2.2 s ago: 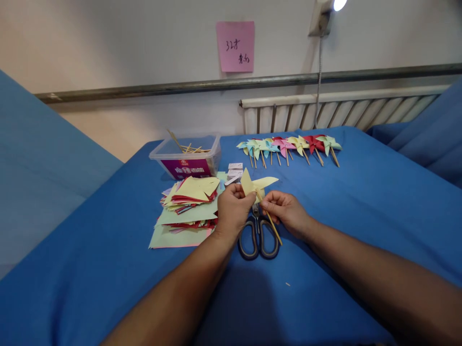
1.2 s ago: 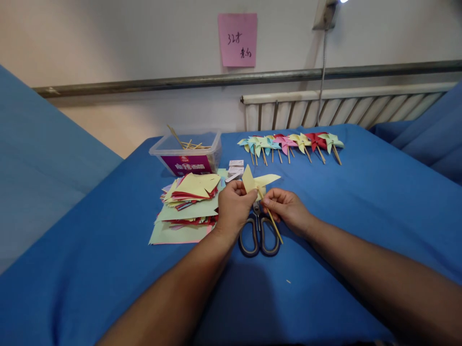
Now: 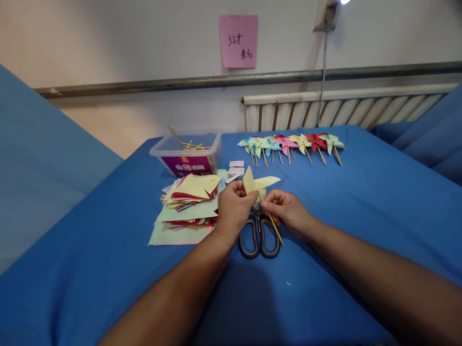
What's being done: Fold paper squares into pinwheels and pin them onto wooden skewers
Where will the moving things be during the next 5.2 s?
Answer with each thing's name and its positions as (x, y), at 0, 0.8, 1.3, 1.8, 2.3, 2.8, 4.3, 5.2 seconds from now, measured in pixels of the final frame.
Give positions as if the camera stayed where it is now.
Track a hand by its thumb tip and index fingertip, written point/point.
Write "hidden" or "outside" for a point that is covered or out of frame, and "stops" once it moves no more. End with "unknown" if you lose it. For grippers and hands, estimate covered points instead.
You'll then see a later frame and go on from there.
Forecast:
right hand: (259, 203)/(268, 208) (260, 203)/(268, 209) (259, 201)/(268, 207) (257, 203)/(266, 209) (258, 200)/(267, 208) (257, 203)/(265, 208) (257, 201)/(258, 209) (258, 204)/(264, 195)

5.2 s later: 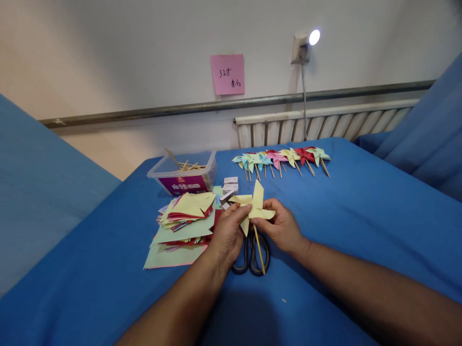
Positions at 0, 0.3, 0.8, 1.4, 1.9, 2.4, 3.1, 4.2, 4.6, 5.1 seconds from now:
left hand: (253, 205)/(251, 201) (255, 207)/(253, 204) (250, 204)/(248, 202) (252, 205)/(250, 205) (253, 207)/(249, 207) (254, 208)/(251, 207) (252, 206)/(250, 206) (262, 212)/(261, 205) stops
right hand: (252, 221)/(258, 210) (255, 216)/(260, 210) (254, 219)/(258, 211) (256, 212)/(260, 213) (254, 219)/(260, 210) (255, 214)/(262, 212) (258, 212)/(263, 203) (262, 210)/(263, 205) (258, 213)/(260, 205) (260, 214)/(262, 205)

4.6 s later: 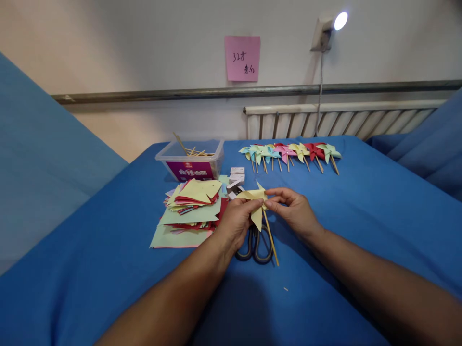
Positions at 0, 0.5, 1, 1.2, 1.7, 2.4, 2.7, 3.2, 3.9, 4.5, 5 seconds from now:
right hand: (265, 203)/(266, 195) (266, 204)/(269, 196) (268, 202)/(270, 196) (269, 200)/(271, 196) (270, 200)/(271, 197) (268, 207)/(266, 199) (266, 210)/(263, 200) (269, 208)/(262, 198) (270, 208)/(267, 199) (276, 194)/(273, 194) (274, 196)/(274, 197)

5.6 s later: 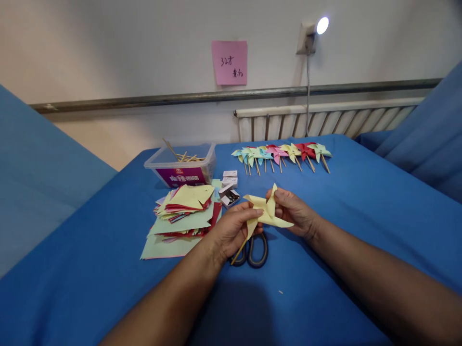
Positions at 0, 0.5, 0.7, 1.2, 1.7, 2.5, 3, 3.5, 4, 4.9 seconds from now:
yellow paper pinwheel on a wooden skewer: (263, 211) (262, 209) (259, 209) (260, 206) (260, 202) (261, 200) (264, 195) (262, 198) stops
left hand: (264, 212)/(265, 206) (265, 208)/(258, 209) (267, 209)/(261, 209) (265, 207)/(256, 207) (256, 202)/(258, 203) (258, 199)/(261, 204) (263, 208)/(255, 203) (263, 206)/(260, 202) (263, 206)/(260, 204) (262, 205)/(256, 203)
right hand: (273, 194)/(268, 197) (273, 190)/(268, 186) (264, 205)/(258, 198) (260, 204)/(257, 200) (261, 200)/(257, 200) (264, 200)/(258, 202) (265, 195)/(262, 194) (263, 198)/(259, 196) (261, 199)/(259, 197) (270, 189)/(261, 199)

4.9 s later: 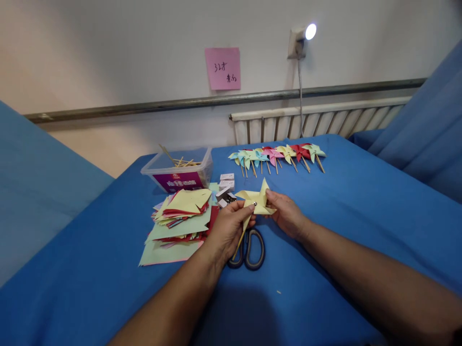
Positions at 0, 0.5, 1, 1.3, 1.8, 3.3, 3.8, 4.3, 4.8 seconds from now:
yellow paper pinwheel on a wooden skewer: (256, 203) (246, 199) (239, 198) (240, 199) (240, 198) (229, 193) (229, 194) (229, 195) (233, 188)
left hand: (258, 207)/(253, 206) (248, 200)/(243, 200) (241, 197)/(238, 197) (241, 196)/(237, 196) (242, 197)/(238, 194) (234, 192)/(228, 192) (234, 192)/(230, 188) (233, 194)/(229, 191) (227, 190)/(229, 188)
right hand: (266, 192)/(257, 201) (255, 206)/(256, 205) (250, 222)/(245, 217) (246, 237)/(244, 223) (245, 227)/(251, 226) (237, 229)/(245, 227) (238, 230)/(244, 227) (237, 230)/(244, 228) (241, 221)/(246, 224)

